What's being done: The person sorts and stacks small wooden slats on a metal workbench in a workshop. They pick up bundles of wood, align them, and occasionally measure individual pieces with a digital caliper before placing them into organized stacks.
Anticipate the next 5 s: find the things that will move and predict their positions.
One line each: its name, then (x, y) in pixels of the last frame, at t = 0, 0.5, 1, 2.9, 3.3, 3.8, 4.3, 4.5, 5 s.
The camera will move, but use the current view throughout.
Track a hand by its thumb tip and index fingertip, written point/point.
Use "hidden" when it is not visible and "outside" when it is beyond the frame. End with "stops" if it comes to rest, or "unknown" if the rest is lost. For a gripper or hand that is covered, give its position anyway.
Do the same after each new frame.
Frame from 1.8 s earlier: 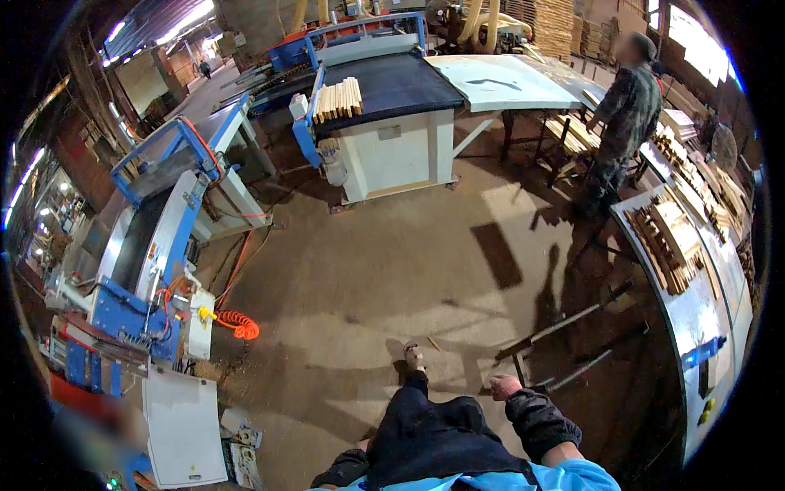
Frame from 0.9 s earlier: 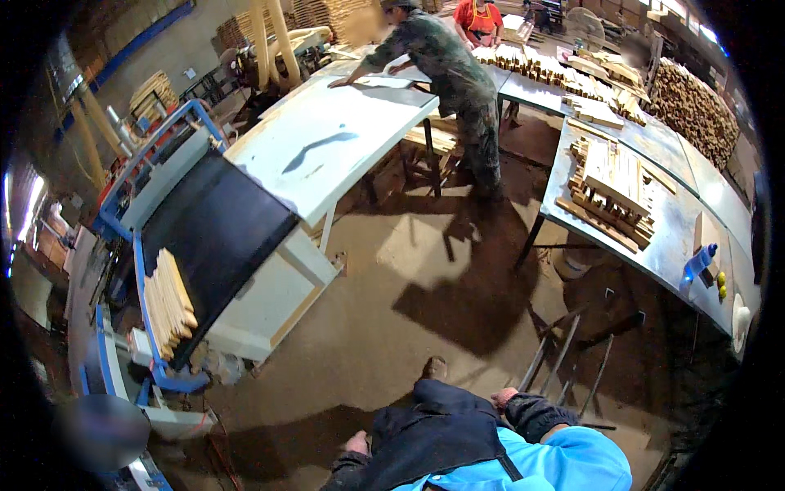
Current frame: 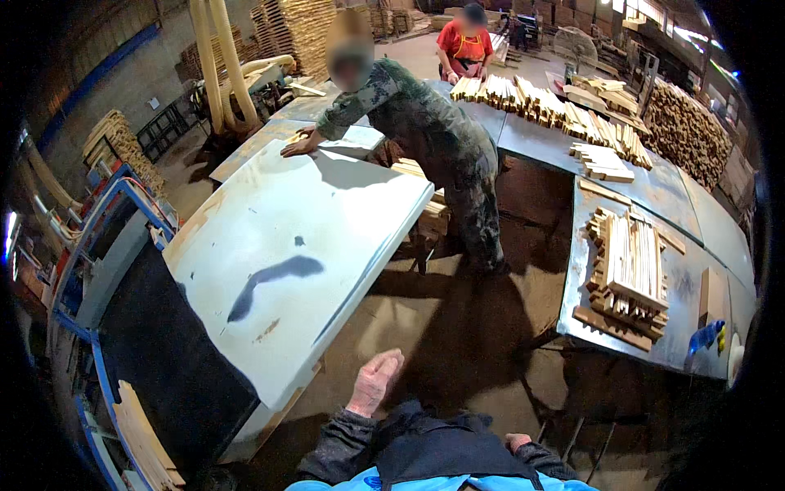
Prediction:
left hand: (393, 362)/(399, 354) (352, 285)/(346, 275) (357, 274)/(345, 262) (319, 320)/(296, 314) (318, 321)/(301, 323) (324, 322)/(299, 318) (320, 315)/(297, 315) (319, 315)/(296, 319) (314, 318)/(292, 318)
right hand: (504, 442)/(508, 441) (489, 375)/(490, 375) (474, 340)/(472, 341) (399, 195)/(395, 182) (402, 199)/(398, 185) (404, 199)/(398, 185) (400, 198)/(396, 184) stops

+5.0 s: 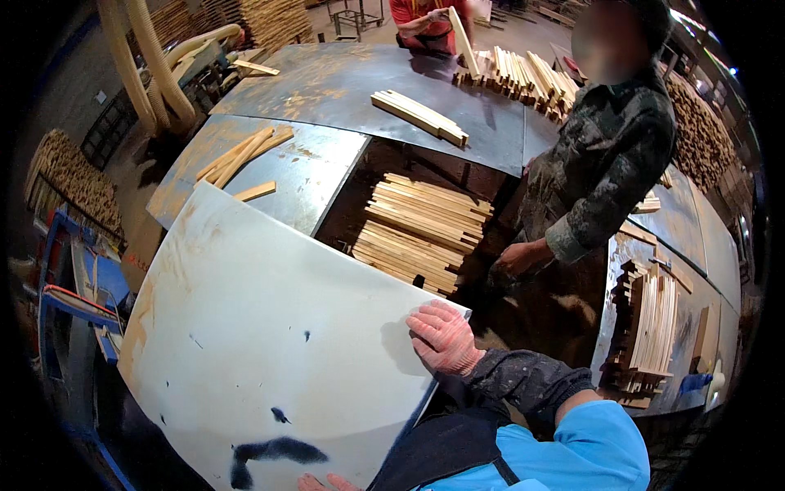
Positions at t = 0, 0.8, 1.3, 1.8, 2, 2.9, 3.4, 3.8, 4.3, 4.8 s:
left hand: (332, 475)/(307, 477) (323, 473)/(311, 475) (316, 472)/(307, 475) (322, 474)/(318, 481) (323, 474)/(322, 483) (325, 475)/(333, 489) (326, 476)/(333, 490) (327, 475)/(321, 483) (326, 477)/(316, 481) (325, 478)/(311, 479)

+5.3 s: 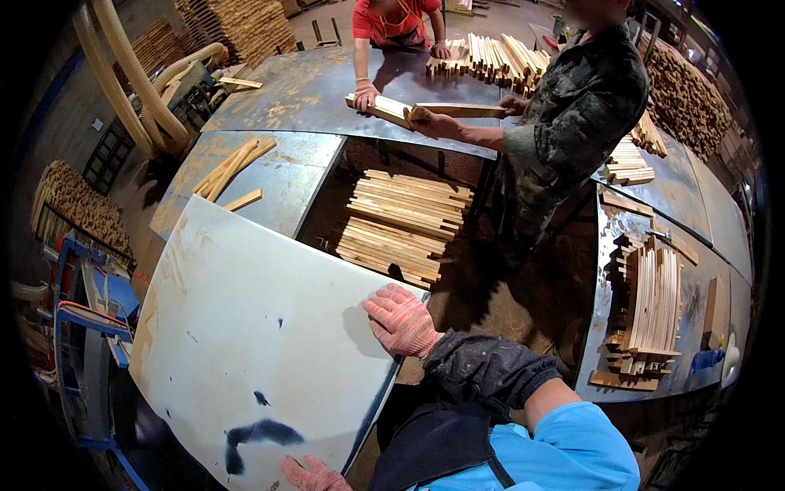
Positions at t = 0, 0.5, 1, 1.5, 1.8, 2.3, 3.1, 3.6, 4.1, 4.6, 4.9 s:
left hand: (309, 461)/(294, 460) (311, 460)/(295, 462) (306, 458)/(290, 461) (295, 426)/(282, 419) (354, 353)/(340, 338) (426, 282)/(411, 278) (426, 272)/(419, 274) (427, 271)/(420, 272) (428, 272)/(420, 274) (426, 270)/(420, 271) (423, 270)/(414, 271)
right hand: (374, 323)/(369, 305) (375, 323)/(369, 305) (375, 324)/(370, 305) (431, 345)/(426, 328) (486, 359)/(487, 349) (501, 385)/(499, 381) (485, 401)/(486, 393) (485, 396)/(488, 394) (485, 399)/(486, 396) (485, 396)/(487, 392) (483, 392)/(487, 390)

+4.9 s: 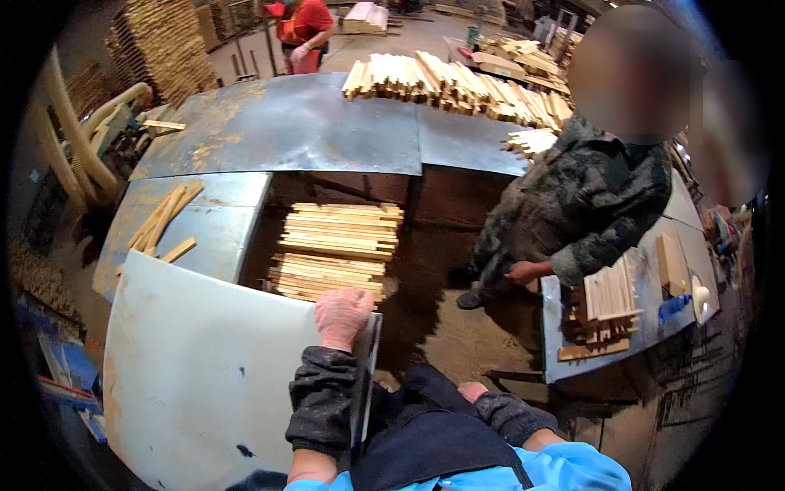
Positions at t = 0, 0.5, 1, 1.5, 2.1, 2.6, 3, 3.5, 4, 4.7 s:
left hand: (368, 295)/(360, 298) (373, 294)/(363, 299) (371, 293)/(361, 299) (372, 296)/(360, 304) (385, 295)/(376, 296) stops

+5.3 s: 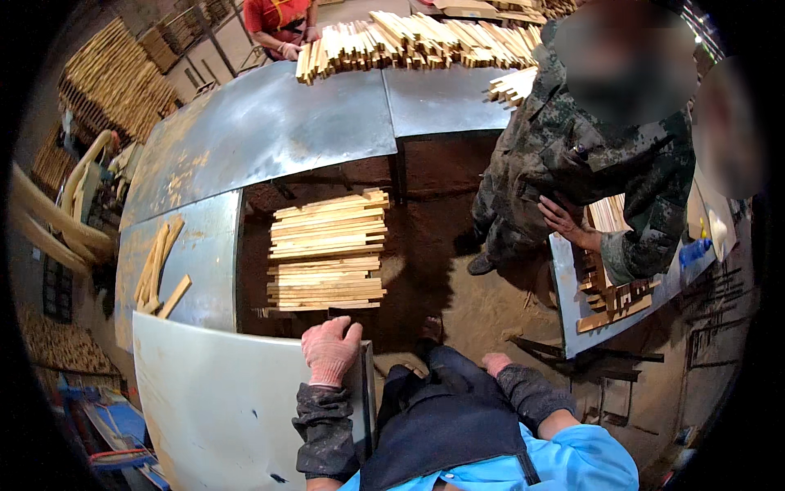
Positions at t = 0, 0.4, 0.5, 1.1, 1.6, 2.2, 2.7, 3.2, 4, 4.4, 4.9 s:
bundle of wooden slats: hidden hidden hidden hidden hidden (402, 23) (392, 21) (393, 24) (358, 92) (349, 124) (353, 145)
left hand: (358, 326)/(348, 323) (445, 323)/(436, 317) (452, 323)/(444, 318) (425, 247)/(417, 248) (389, 208)/(384, 214) (377, 128)/(365, 120) (380, 119)/(368, 114) (380, 118)/(368, 113) (345, 100)/(366, 108) (323, 131)/(348, 131) (328, 148)/(352, 147)
right hand: (483, 367)/(484, 365) (475, 341)/(477, 340) (475, 340)/(478, 343) (479, 283)/(481, 285) (431, 186)/(441, 184) (413, 52)/(432, 42) (395, 41)/(410, 31) (397, 45)/(411, 34) (370, 106)/(381, 96) (366, 123)/(374, 120) (369, 143)/(380, 145)

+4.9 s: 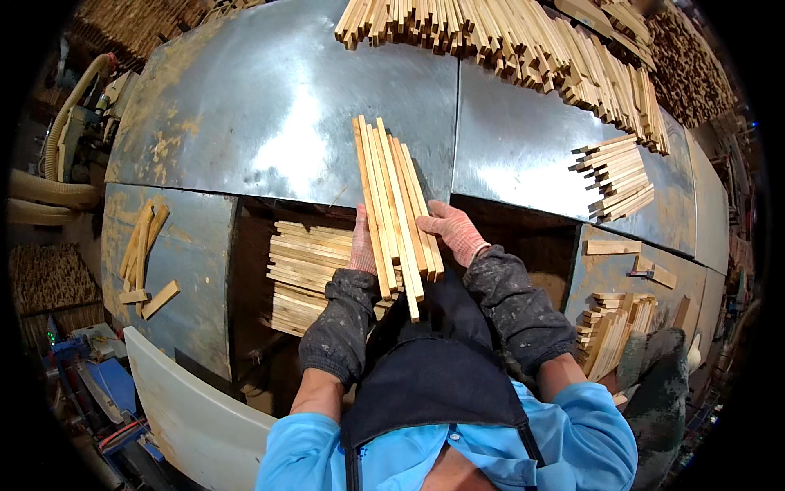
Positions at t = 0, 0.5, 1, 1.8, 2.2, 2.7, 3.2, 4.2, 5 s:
bundle of wooden slats: (395, 209) (374, 202) (308, 210) (311, 315) (317, 305) (323, 301) (317, 296) (317, 296) hidden
left hand: (358, 204)/(391, 199) (341, 215)/(374, 204) (298, 244)/(321, 215) (316, 337)/(326, 312) (319, 325)/(332, 306) (330, 321)/(343, 310) (340, 312)/(340, 317) (428, 276)/(421, 280) (586, 151)/(577, 142)
right hand: (418, 219)/(430, 205) (390, 230)/(396, 203) (349, 233)/(336, 198) (338, 319)/(335, 289) (346, 309)/(340, 281) (356, 306)/(350, 280) (388, 324)/(391, 314) (452, 235)/(449, 228) (618, 218)/(621, 232)

